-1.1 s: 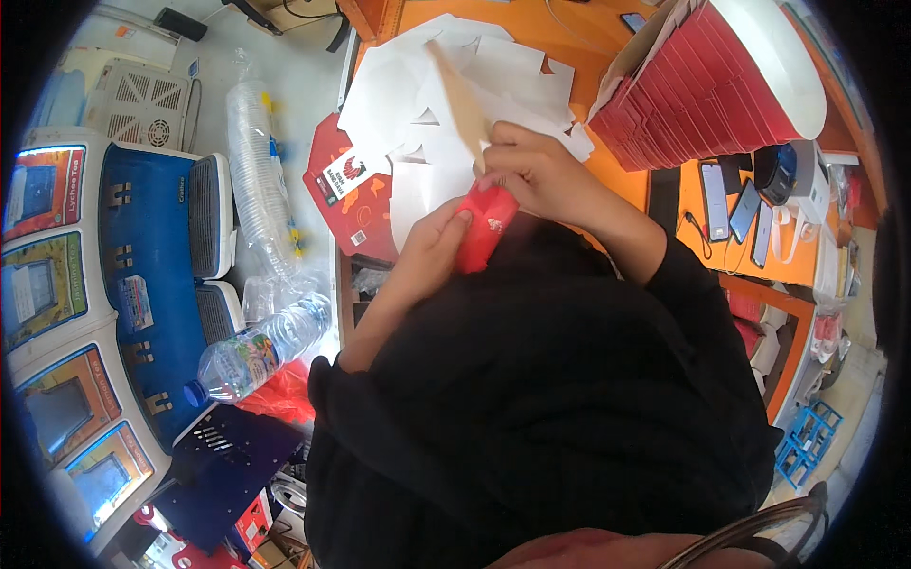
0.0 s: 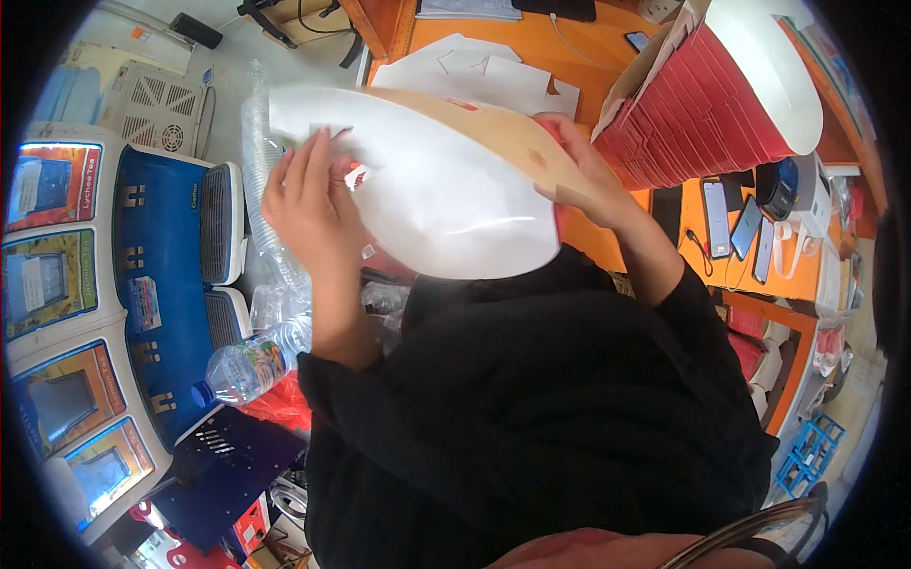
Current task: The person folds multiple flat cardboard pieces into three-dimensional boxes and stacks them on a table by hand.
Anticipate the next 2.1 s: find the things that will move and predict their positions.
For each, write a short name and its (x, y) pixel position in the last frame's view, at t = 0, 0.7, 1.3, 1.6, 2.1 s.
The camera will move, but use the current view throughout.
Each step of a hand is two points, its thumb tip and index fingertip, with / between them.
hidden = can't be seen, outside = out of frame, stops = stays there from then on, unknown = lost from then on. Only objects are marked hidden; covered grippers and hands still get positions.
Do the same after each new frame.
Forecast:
red and tan cardboard food box: (448, 185) (480, 242) (450, 252) (466, 223) (475, 193)
left hand: (345, 171)/(336, 139) (394, 265)/(395, 245) (428, 223)/(423, 206) (437, 210)/(430, 192) (410, 190)/(410, 163)
right hand: (527, 188)/(524, 127) (543, 237)/(560, 158) (527, 260)/(544, 174) (524, 237)/(540, 166) (553, 184)/(549, 145)

